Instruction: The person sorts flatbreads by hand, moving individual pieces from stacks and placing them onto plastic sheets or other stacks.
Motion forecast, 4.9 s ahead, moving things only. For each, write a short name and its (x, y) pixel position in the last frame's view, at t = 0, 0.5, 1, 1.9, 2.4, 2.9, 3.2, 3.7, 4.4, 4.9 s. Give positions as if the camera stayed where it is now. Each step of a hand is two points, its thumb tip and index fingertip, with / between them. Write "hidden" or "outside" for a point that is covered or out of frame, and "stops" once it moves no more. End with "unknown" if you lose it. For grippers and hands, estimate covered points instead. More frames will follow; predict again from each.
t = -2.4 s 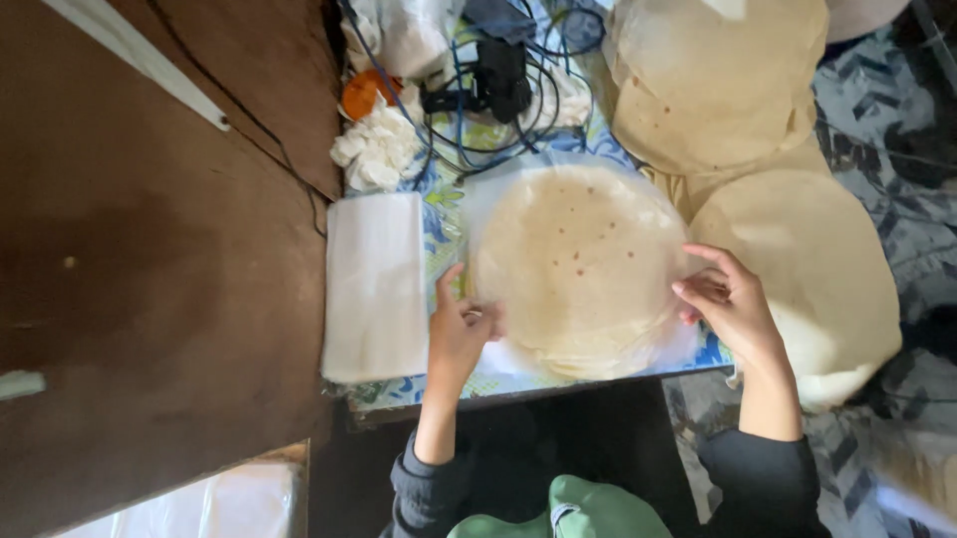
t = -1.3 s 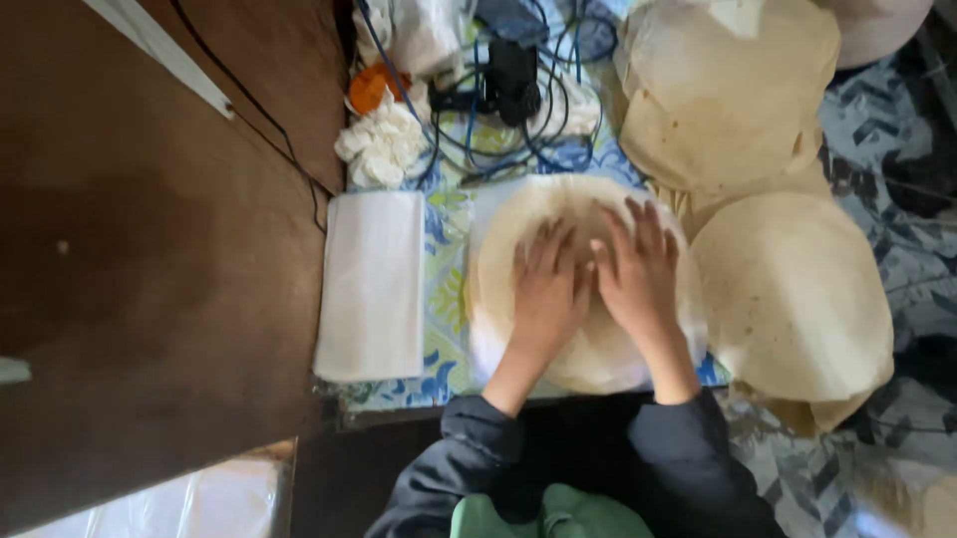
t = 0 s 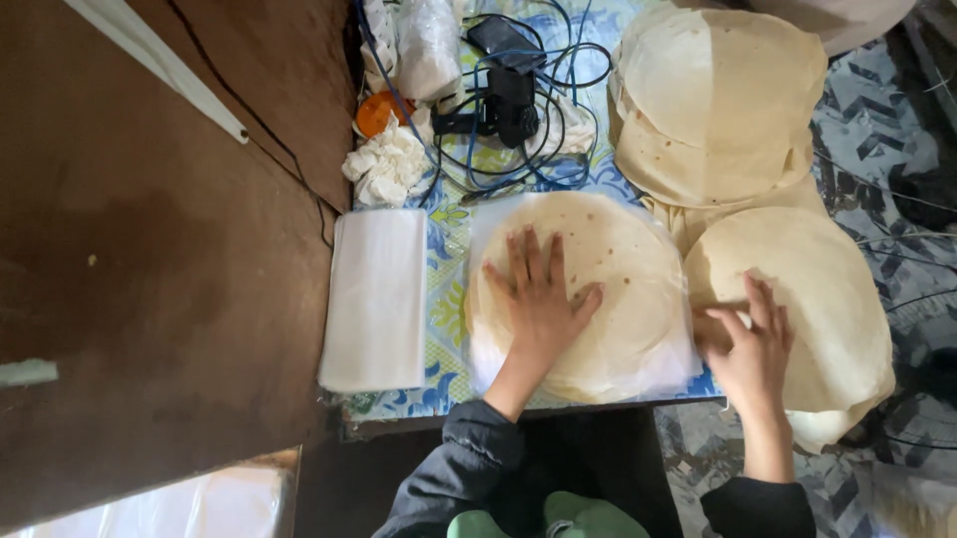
round flatbread: (792, 306) (803, 310) (798, 306) (794, 299) (911, 339) outside (768, 464) (590, 280) (588, 291) (587, 290)
left hand: (599, 288)/(553, 235) (607, 297)/(565, 232) (694, 372)/(705, 335) (693, 373)/(714, 314) (691, 366)/(697, 340) (724, 403)/(720, 303) (599, 401)/(608, 383) (518, 288)/(510, 295) (514, 293)/(501, 292) (424, 324)/(360, 316)
right hand: (707, 340)/(710, 314) (731, 326)/(742, 322) (732, 323)/(749, 310) (751, 329)/(760, 312) outside outside (921, 436)/(920, 407) (669, 272)/(666, 256) (648, 303)/(666, 272) (623, 320)/(606, 279)

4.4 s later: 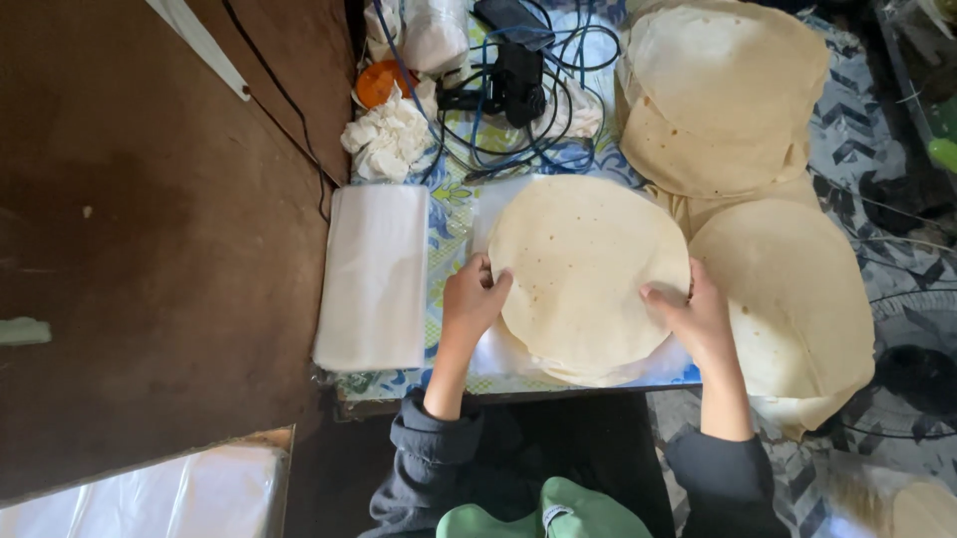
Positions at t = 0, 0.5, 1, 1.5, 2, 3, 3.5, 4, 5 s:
clear plastic sheet: hidden (374, 269) (379, 271) (396, 273) (504, 283) (585, 275) (607, 229) (595, 249) (587, 270)
left hand: (511, 272)/(497, 271) (417, 300)/(350, 289) (427, 300)/(417, 284) (440, 298)/(412, 266) (496, 319)/(490, 293) (475, 283)/(461, 281) (504, 255)/(479, 218) (513, 231)/(484, 216) (505, 320)/(506, 310)
right hand: (645, 289)/(663, 258) (620, 304)/(606, 262) (618, 303)/(607, 261) (597, 289)/(588, 261) (518, 293)/(508, 262) (652, 271)/(643, 260) (693, 273)/(677, 210) (670, 246)/(685, 218) (672, 323)/(671, 291)

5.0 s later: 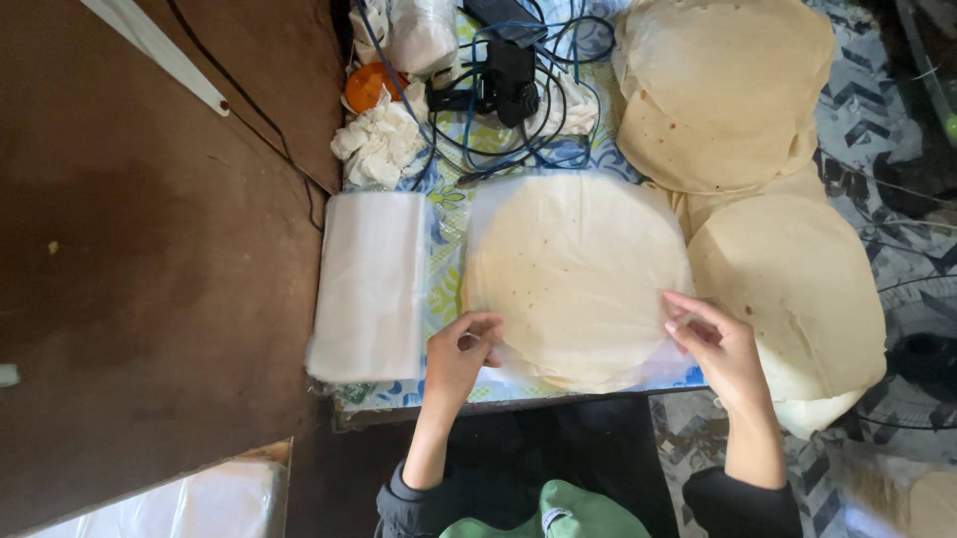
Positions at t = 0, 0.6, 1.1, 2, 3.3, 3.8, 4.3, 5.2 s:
round flatbread with a tear: (787, 293) (787, 293) (787, 293) (787, 293) (780, 298) (782, 299) (782, 300) (776, 309)
left hand: (498, 331)/(499, 321) (505, 305)/(514, 282) (577, 275)/(518, 223) stops
right hand: (668, 330)/(666, 298) (673, 322)/(671, 270) (697, 278)/(734, 240) (708, 336)/(711, 312) (867, 266)/(865, 256) (886, 275)/(878, 271) (875, 283)/(878, 283) (827, 295)/(823, 283)

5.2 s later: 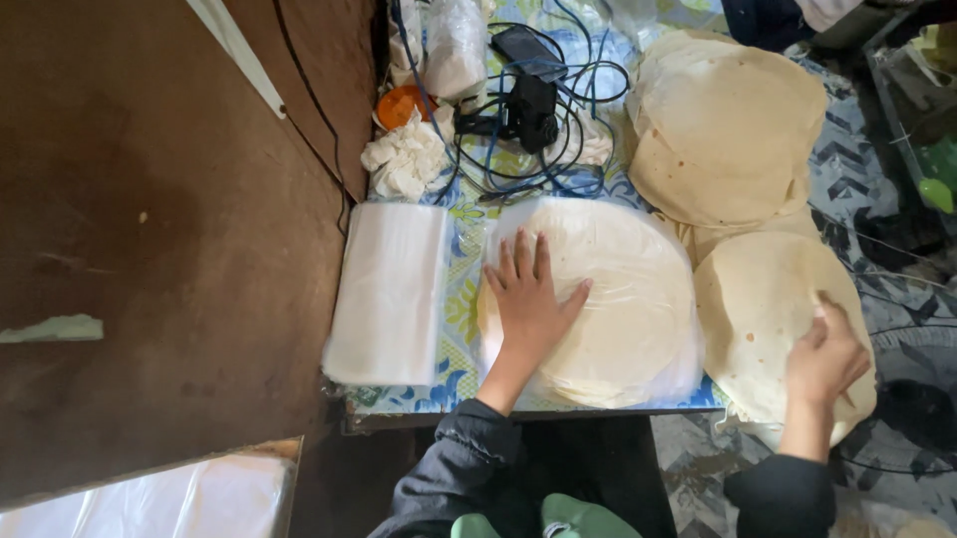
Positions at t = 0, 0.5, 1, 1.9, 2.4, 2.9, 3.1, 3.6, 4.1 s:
round flatbread with a tear: (781, 329) (731, 371) (736, 455) (610, 294) (611, 288) (611, 284) (608, 277) (601, 288) (600, 293)
left hand: (587, 285)/(538, 238) (640, 382)/(619, 284) (585, 393)/(599, 382) (504, 282)/(507, 290) (516, 255)/(512, 262) (534, 290)/(525, 283) (527, 290)/(512, 284) (513, 283)/(506, 305) (521, 255)/(507, 244)
right hand: (825, 321)/(822, 310) (791, 385)/(780, 377) (792, 313)/(786, 297) (687, 260)/(681, 251) (676, 260)/(673, 246) (663, 293)/(698, 235) (654, 312)/(693, 239) (648, 323)/(670, 257) (660, 302)/(665, 267)

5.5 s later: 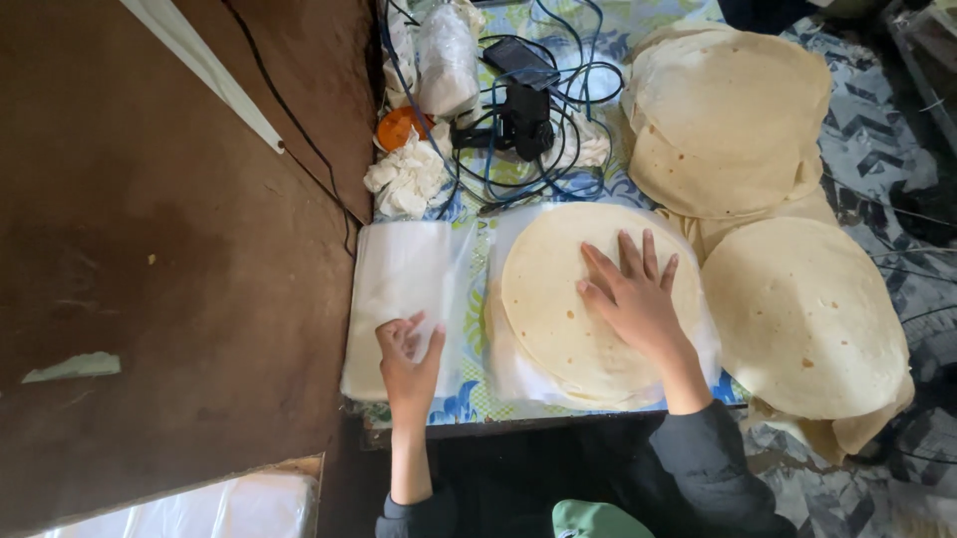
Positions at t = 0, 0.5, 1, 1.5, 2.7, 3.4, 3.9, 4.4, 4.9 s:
clear plastic sheet: (413, 306) (429, 312) (522, 284) (607, 290) (608, 267) (606, 299) (600, 302) (598, 307) (597, 310)
left hand: (442, 330)/(410, 323) (486, 352)/(474, 332) (466, 353)/(465, 326) (475, 346)/(471, 329) (502, 270)/(494, 293) (509, 293)/(509, 312) (510, 340)/(511, 358) (516, 342)/(501, 344) (504, 263)/(495, 272)
right hand: (583, 289)/(585, 248) (470, 335)/(476, 284) (569, 271)/(556, 244) (728, 239)/(688, 233) (677, 273)/(666, 218) (704, 257)/(720, 235) (697, 343)/(702, 305) (692, 342)/(693, 310) (684, 245)/(693, 228)

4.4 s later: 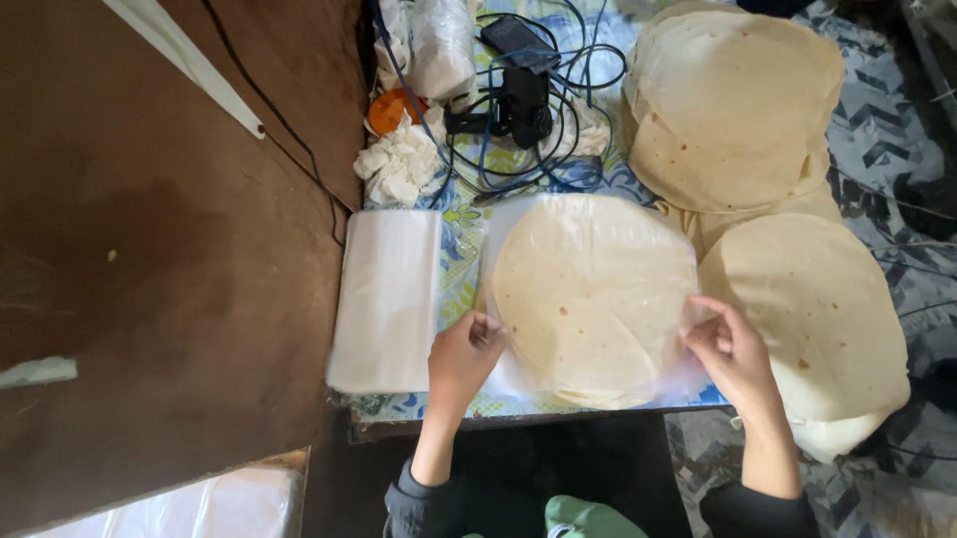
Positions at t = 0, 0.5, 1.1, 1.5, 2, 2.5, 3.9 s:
left hand: (508, 332)/(493, 333) (498, 250)/(488, 259) (590, 284)/(568, 246) (548, 273)/(511, 230) (599, 291)/(584, 244) (634, 321)/(615, 260) (634, 312)/(620, 259)
right hand: (686, 335)/(688, 302) (682, 236)/(691, 219) (627, 263)/(642, 224) (625, 263)/(643, 219) (707, 304)/(739, 256) (711, 338)/(709, 303) (893, 302)/(891, 293)

